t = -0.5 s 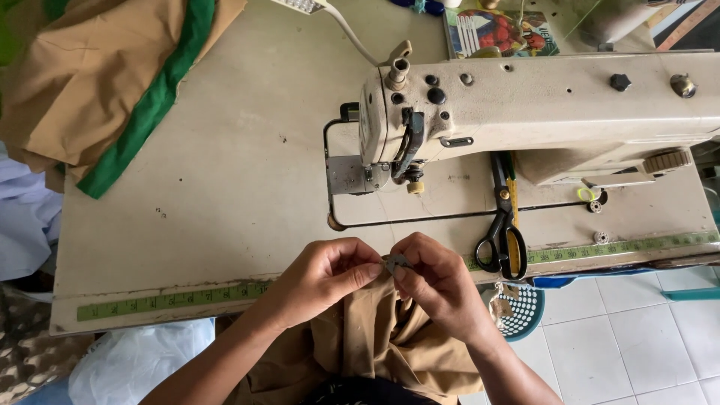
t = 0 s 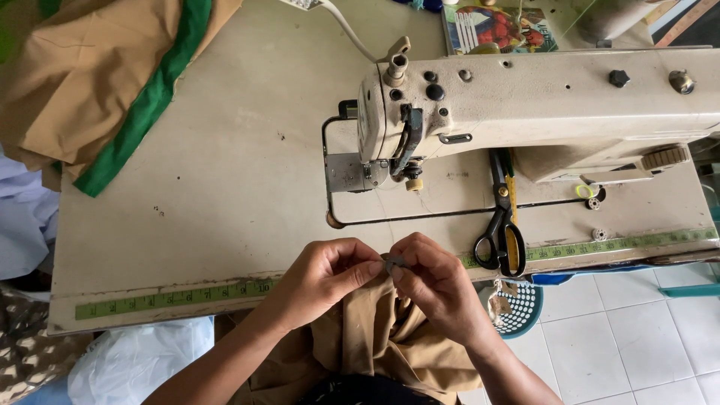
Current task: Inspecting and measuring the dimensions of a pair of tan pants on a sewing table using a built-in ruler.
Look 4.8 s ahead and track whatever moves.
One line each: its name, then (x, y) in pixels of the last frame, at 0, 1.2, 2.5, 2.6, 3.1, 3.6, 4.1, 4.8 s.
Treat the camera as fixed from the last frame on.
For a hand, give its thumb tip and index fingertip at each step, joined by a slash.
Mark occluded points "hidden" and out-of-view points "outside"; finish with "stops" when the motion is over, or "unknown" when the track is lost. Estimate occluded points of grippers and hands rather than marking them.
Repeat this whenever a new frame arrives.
small gray razor blade: (394, 262) (395, 268) (391, 260) (390, 266) (390, 265) (389, 270) (386, 274) (390, 276)
left hand: (383, 270)/(385, 273) (367, 272)/(361, 280) (374, 267)/(374, 267) (374, 267)/(371, 268) (373, 269)/(370, 275) (374, 270)/(370, 276) (369, 271)/(365, 279) (376, 291)/(372, 287)
right hand: (393, 269)/(407, 284) (393, 275)/(403, 286) (391, 269)/(402, 279) (389, 274)/(404, 284) (389, 274)/(405, 282) (387, 280)/(394, 281) (385, 283)/(392, 282) (390, 287)/(399, 289)

